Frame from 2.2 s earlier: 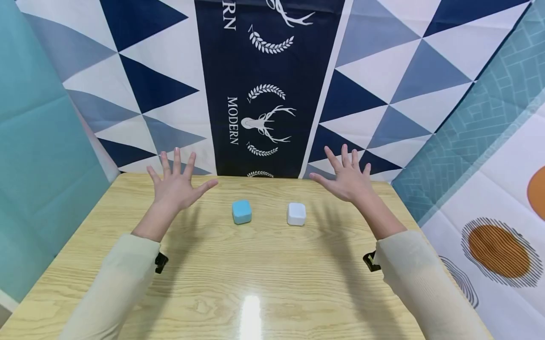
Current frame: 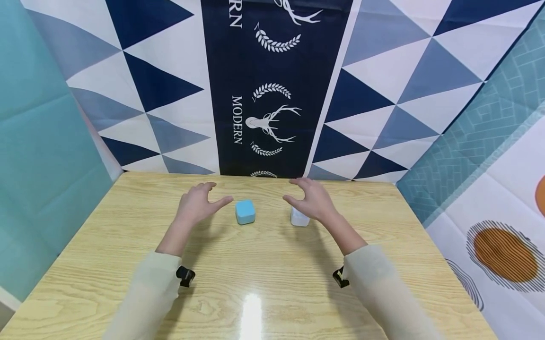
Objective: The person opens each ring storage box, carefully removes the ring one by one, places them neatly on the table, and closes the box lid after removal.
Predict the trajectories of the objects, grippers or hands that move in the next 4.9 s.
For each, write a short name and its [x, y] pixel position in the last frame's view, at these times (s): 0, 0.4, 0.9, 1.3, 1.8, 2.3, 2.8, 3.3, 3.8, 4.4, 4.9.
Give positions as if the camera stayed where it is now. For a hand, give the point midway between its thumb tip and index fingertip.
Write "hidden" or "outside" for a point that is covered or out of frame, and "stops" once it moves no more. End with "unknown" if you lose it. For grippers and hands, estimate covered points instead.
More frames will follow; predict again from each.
left hand: [231, 191] [235, 197] [241, 204] [244, 208] [245, 212] [247, 215] [247, 215] [249, 213] [250, 214] stops
right hand: [296, 189] [288, 198] [282, 204] [277, 208] [271, 210] [266, 211] [260, 212] stops

